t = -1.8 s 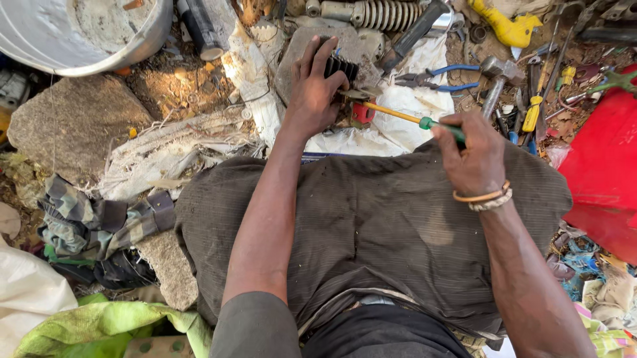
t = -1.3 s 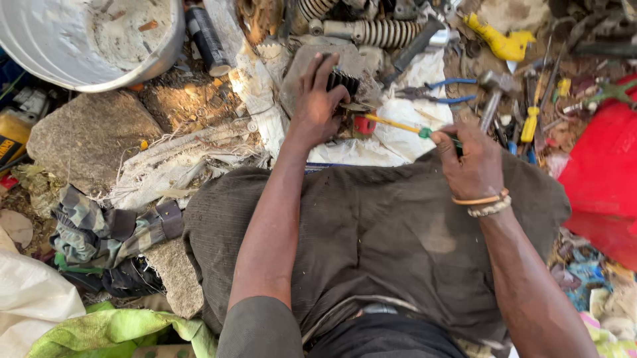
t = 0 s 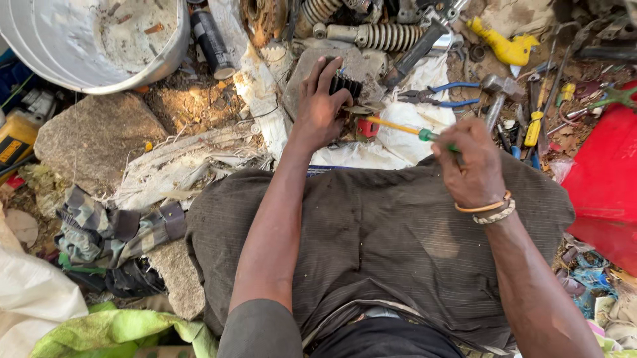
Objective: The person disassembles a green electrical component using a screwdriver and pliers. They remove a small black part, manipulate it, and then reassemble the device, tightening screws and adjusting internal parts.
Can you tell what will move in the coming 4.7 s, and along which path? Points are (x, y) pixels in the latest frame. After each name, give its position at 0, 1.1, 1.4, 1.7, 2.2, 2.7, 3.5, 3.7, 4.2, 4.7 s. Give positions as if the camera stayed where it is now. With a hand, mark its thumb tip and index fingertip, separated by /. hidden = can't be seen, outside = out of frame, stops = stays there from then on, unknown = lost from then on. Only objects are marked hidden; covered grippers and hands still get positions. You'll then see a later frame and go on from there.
green-handled screwdriver with yellow shaft: (418, 132) (424, 129) (425, 132) (428, 127) (418, 112) (390, 119) (398, 118) (466, 120) hidden hidden
red coil on metal bracket: (367, 125) (367, 125) (367, 125) (367, 125) (371, 121) (373, 115) (370, 120) (370, 125) (375, 130) (382, 132)
left hand: (339, 111)/(345, 104) (338, 111)/(347, 103) (341, 113)/(348, 105) (340, 113)/(349, 103) (349, 117)/(352, 99) (351, 107)/(353, 95) (353, 121)/(358, 107) (355, 119)/(361, 108) (356, 120)/(355, 92) (356, 118)/(322, 63)
right hand: (438, 144)/(441, 138) (442, 144)/(450, 138) (437, 144)/(450, 137) (440, 135)/(455, 126) (408, 123)/(416, 92) (368, 133)/(378, 104) (382, 116)/(389, 95) (502, 99)/(493, 87) (372, 138)/(377, 101) (369, 153)/(381, 100)

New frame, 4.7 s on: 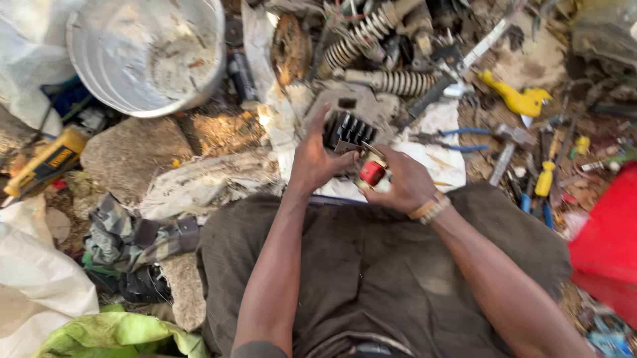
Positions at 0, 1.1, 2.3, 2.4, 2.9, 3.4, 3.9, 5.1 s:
red coil on metal bracket: (372, 171) (368, 159) (369, 164) (372, 158) (370, 163) (370, 159) stops
left hand: (353, 157)/(325, 108) (351, 153)/(355, 142) (354, 154)/(356, 144) (353, 156)/(357, 144) (352, 152)/(355, 142) (352, 152)/(353, 144) (355, 150)/(354, 137) (358, 150)/(358, 139)
right hand: (363, 190)/(378, 142) (365, 180)/(371, 134) (364, 183)/(375, 140) (365, 179)/(378, 137) (367, 183)/(374, 139) (367, 182)/(371, 137) (367, 178)/(374, 133) (368, 175)/(381, 139)

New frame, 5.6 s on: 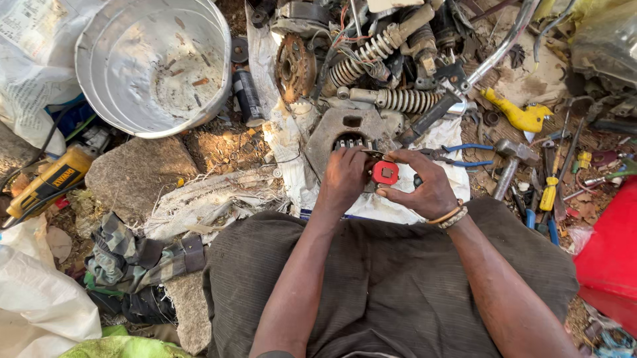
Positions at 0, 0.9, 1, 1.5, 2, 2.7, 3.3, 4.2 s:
black ribbed electrical contactor block: (354, 150) (354, 151) (353, 150) (355, 152) (343, 156) (343, 156) (357, 152) (361, 143)
red coil on metal bracket: (385, 173) (384, 174) (384, 174) (386, 176) (379, 176) (371, 156) (413, 151) (403, 186)
left hand: (368, 166)/(368, 155) (365, 168)/(368, 158) (365, 170)/(368, 160) (364, 173)/(369, 162) (338, 156)/(333, 151) outside (352, 183)/(340, 158) (300, 159)/(298, 150)
right hand: (381, 195)/(391, 156) (382, 196)/(391, 158) (382, 196)/(392, 156) (382, 197)/(391, 159) (377, 193)/(386, 158) (372, 169)/(385, 143) (420, 166)/(428, 149) (396, 197)/(390, 183)

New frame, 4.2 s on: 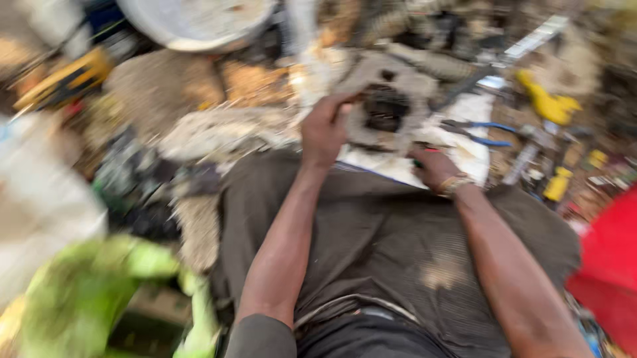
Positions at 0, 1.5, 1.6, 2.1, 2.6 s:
black ribbed electrical contactor block: (384, 107) (384, 107) (384, 107) (384, 107) (400, 112)
red coil on metal bracket: (422, 157) (417, 155) (418, 155) (441, 152) (441, 152)
green metal casing with holes: (152, 316) (157, 323) (126, 318) hidden hidden
left hand: (341, 101)/(341, 92) (136, 314)/(126, 302) (135, 309)/(124, 300) (203, 229)/(193, 229) (411, 121)/(416, 86)
right hand: (412, 167)/(408, 153) (416, 166)/(417, 157) (418, 163)/(417, 153) (475, 156)/(478, 151) (447, 186)/(445, 168)

